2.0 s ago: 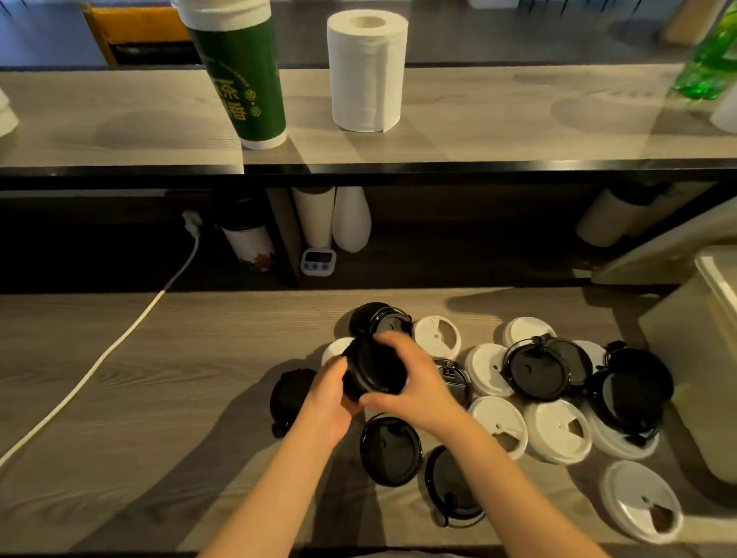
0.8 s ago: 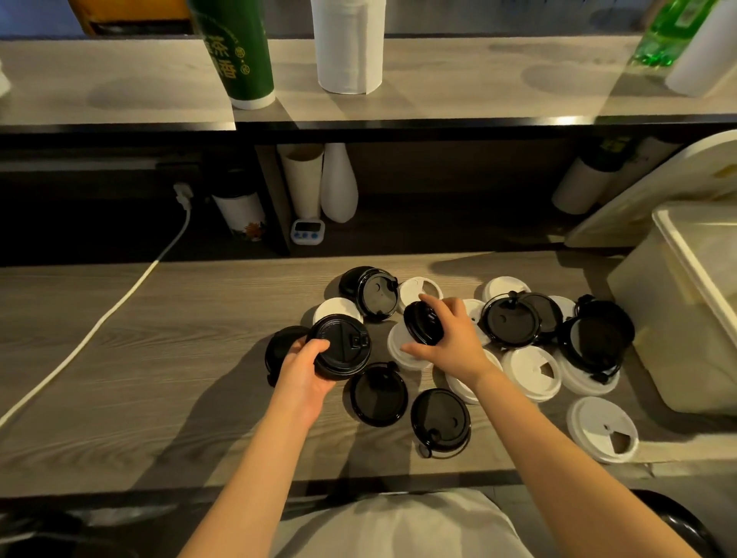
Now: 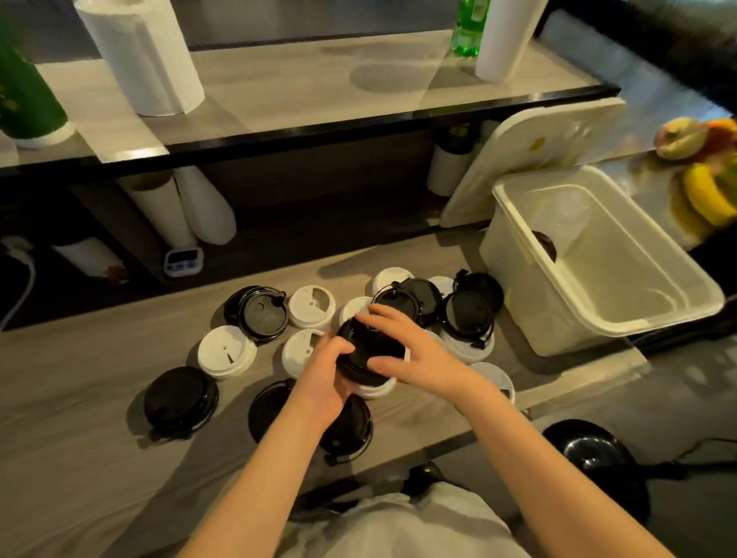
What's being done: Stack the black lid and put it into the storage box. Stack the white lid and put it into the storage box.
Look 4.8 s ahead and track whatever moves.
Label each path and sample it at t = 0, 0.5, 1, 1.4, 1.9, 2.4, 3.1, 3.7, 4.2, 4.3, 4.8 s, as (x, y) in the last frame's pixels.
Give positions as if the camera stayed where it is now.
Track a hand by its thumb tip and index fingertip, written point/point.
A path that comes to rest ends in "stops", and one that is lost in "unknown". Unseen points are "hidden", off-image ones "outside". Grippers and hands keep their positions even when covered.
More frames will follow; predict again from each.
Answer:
stack of black lids: (368, 351) (540, 247) (549, 235) (530, 238) (532, 251) (526, 252) (542, 247) (545, 242) stops
stack of white lids: (377, 387) (377, 387) (377, 387) (377, 387) (377, 387) (377, 387) (377, 387) (377, 387) (378, 365) (377, 366) (379, 356)
white cup lid: (495, 381) (495, 381) (495, 381) (495, 381) (495, 381) (495, 381) (495, 381) (495, 381) (475, 382) (469, 378) (423, 340)
left hand: (353, 347)/(363, 328) (534, 247)/(529, 225) (554, 215)/(518, 198) (541, 236)/(513, 216) (539, 235)/(514, 221) (540, 236)/(516, 226) (510, 243)/(483, 222) (413, 373)/(381, 340) (395, 380)/(368, 339) (393, 385)/(367, 339) (405, 378)/(365, 328)
right hand: (364, 362)/(355, 311) (565, 243)/(568, 215) (566, 234)/(569, 228) (541, 235)/(555, 231) (546, 245)/(553, 247) (544, 227)/(547, 250) (568, 229)/(574, 232) (482, 354)/(474, 331) (485, 405)/(462, 350) (475, 402)/(460, 346) (414, 366)/(419, 312)

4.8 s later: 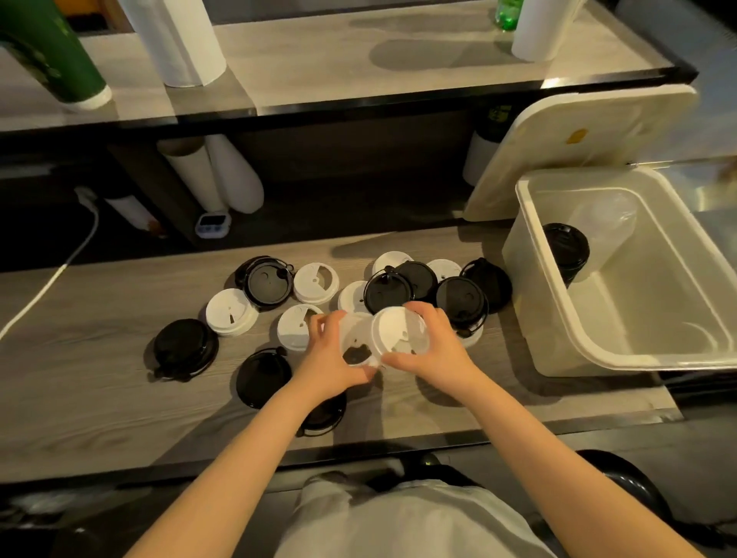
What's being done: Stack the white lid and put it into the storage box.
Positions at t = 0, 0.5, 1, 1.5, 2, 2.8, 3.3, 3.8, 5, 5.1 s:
stack of white lids: (358, 342) (343, 338) (297, 338) (200, 341) (97, 342) (82, 359) (10, 363) outside (76, 348) (110, 346)
white cup lid: (400, 334) (381, 311) (341, 341) hidden hidden hidden hidden hidden hidden hidden
white cup lid: (299, 327) (299, 327) (299, 327) (299, 327) (295, 324) (211, 343) hidden hidden hidden hidden
white cup lid: (231, 312) (231, 312) (231, 312) (231, 312) (231, 312) (231, 312) (231, 312) (232, 317) (223, 329) (239, 332)
left hand: (375, 367)/(348, 311) (349, 329)/(357, 297) (327, 338)/(331, 319) (257, 347)/(256, 330) (182, 339)/(175, 333) (203, 339)/(208, 334) (119, 353)/(115, 356) (106, 350)/(106, 350) (206, 329)/(219, 326) (224, 330)/(235, 323)
right hand: (381, 357)/(402, 305) (363, 334)/(372, 281) (331, 345)/(333, 292) (283, 327)/(285, 317) (284, 345)/(298, 306) (198, 374)/(207, 308) (212, 317)/(204, 288) (237, 337)/(214, 296) (189, 369)/(199, 297) (221, 361)/(218, 296)

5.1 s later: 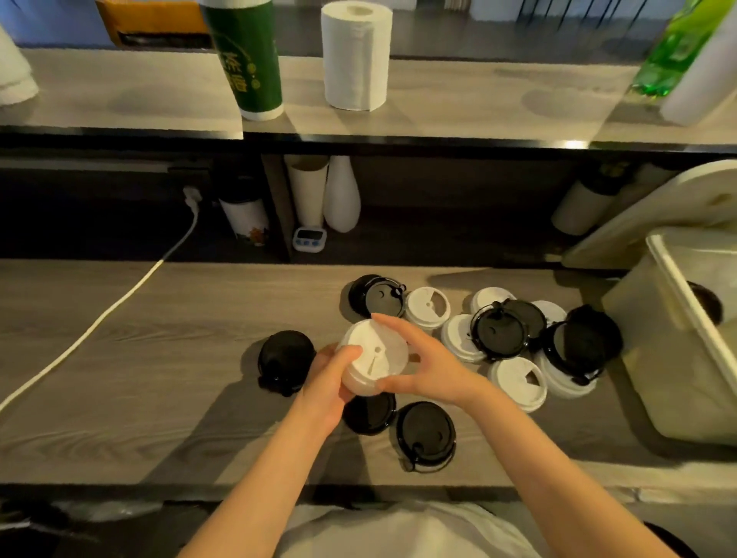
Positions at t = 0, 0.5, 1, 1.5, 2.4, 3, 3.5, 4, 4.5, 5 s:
stack of white lids: (372, 358) (463, 368) (462, 378) (466, 387) (587, 363) (687, 330) outside outside (735, 376) outside
white cup lid: (518, 383) (518, 383) (518, 383) (516, 392) (586, 355) hidden hidden hidden hidden hidden
left hand: (358, 348)/(357, 341) (441, 359)/(442, 357) (453, 376)/(440, 370) (462, 381)/(432, 379) (576, 349)/(536, 344) (683, 327)/(623, 298) outside outside/(716, 289) outside/(714, 308) (732, 349)/(711, 330)
right hand: (371, 381)/(372, 313) (471, 379)/(467, 332) (505, 402)/(516, 361) (506, 416)/(515, 372) (572, 396)/(569, 327) (699, 324)/(669, 308) outside outside (731, 358)/(715, 342) outside/(729, 328)

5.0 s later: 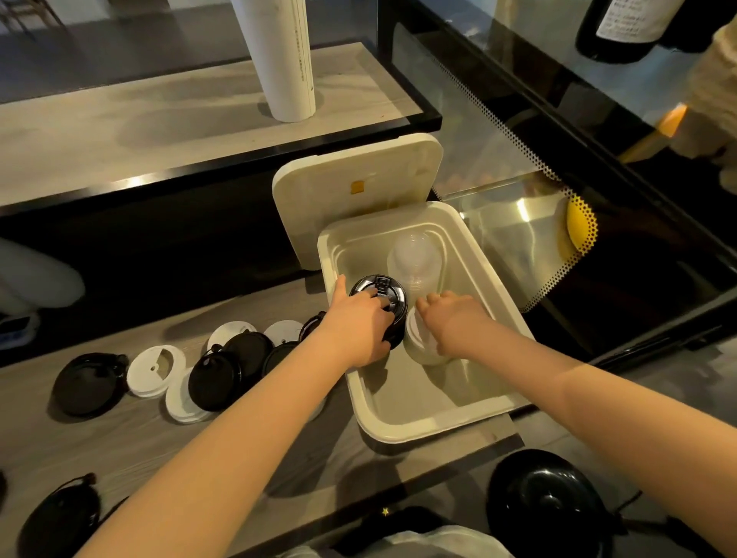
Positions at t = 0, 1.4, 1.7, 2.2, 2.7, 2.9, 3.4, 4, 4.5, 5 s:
black lid with plug strap: (215, 381) (215, 381) (227, 376) (238, 417) (246, 465) (239, 470) (258, 470) stops
black lid with plug strap: (280, 359) (280, 359) (282, 373) (281, 372) (259, 462) (248, 463) (255, 459) (262, 462) stops
white cup lid: (184, 398) (184, 398) (184, 398) (184, 398) (184, 398) (184, 398) (184, 398) (197, 393) (193, 406) (193, 373)
white cup lid: (305, 401) (305, 401) (305, 401) (305, 401) (305, 401) (305, 401) (305, 401) (302, 392) (297, 397) (263, 355)
left hand: (391, 338)/(391, 317) (173, 416)/(167, 377) (223, 408)/(201, 341) (226, 448)/(216, 379) (221, 520)/(199, 441) (210, 525)/(190, 450) (182, 452)/(183, 420) (213, 400)/(180, 372) (211, 420)/(177, 384) (213, 360)/(176, 343)
right hand: (441, 342)/(424, 302) (260, 396)/(261, 342) (266, 406)/(270, 343) (241, 407)/(270, 331) (224, 515)/(228, 443) (217, 513)/(213, 445) (222, 465)/(228, 418) (269, 395)/(332, 371) (282, 396)/(307, 367) (244, 353)/(258, 320)

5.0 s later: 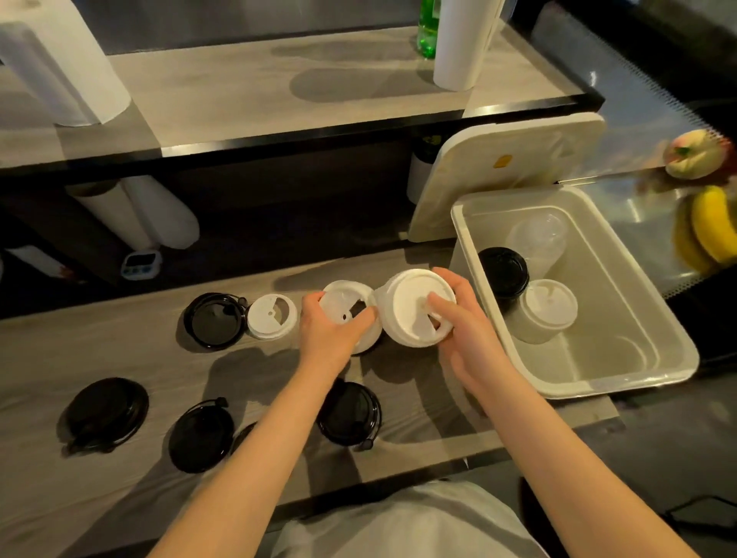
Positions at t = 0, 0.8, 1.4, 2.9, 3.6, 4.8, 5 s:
white cup lid: (350, 315) (510, 250) (521, 262) (570, 278) (557, 295) stops
white cup lid: (417, 307) (594, 278) (587, 291) hidden hidden hidden hidden
left hand: (372, 306)/(330, 288) (538, 254)/(486, 215) (542, 270)/(499, 222) (539, 261)/(526, 261) (516, 285)/(506, 280) (341, 265)/(333, 246) (292, 306)/(282, 271)
right hand: (418, 300)/(425, 274) (558, 307)/(577, 242) (555, 317)/(560, 262) (564, 307)/(570, 246) (557, 315)/(558, 255) (415, 265)/(408, 237) (399, 297)/(385, 267)

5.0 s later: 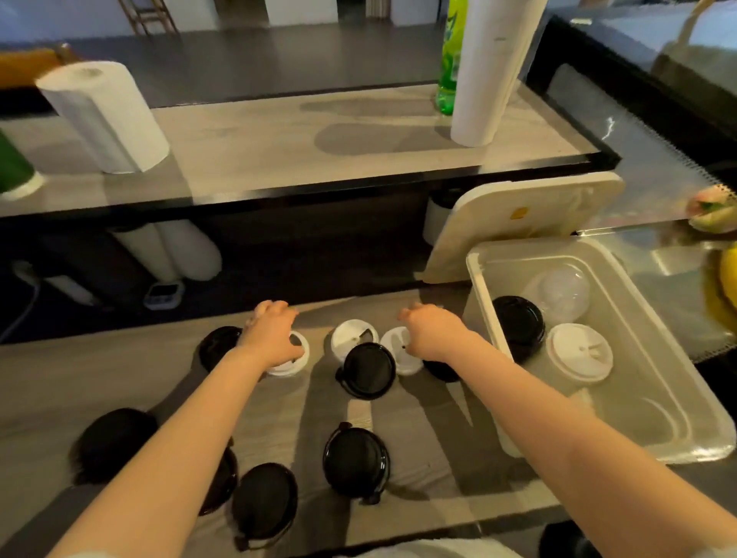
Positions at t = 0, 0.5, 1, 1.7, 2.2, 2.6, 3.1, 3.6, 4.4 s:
white cup lid: (288, 354) (288, 350) (292, 338) (319, 343) (282, 337) (280, 341) (309, 338) (348, 337) (614, 331)
white cup lid: (401, 350) (394, 351) (392, 330) (329, 338) hidden hidden hidden hidden hidden
white cup lid: (354, 339) (354, 339) (354, 339) (351, 339) (350, 338) (343, 339) (321, 334) (354, 333) hidden
left hand: (303, 347)/(296, 309) (295, 373)/(285, 324) (312, 355)/(279, 318) (311, 326)/(328, 325) (278, 341)/(272, 329) (279, 347)/(268, 335) (284, 325)/(312, 325) (338, 331)/(343, 321) (547, 298)/(541, 287)
right hand: (411, 343)/(398, 311) (396, 377)/(387, 326) (382, 352)/(391, 307) (316, 371)/(323, 300) (345, 330)/(368, 309) (332, 361)/(350, 317) (306, 363)/(319, 300) (336, 375)/(348, 290) (593, 362)/(622, 281)

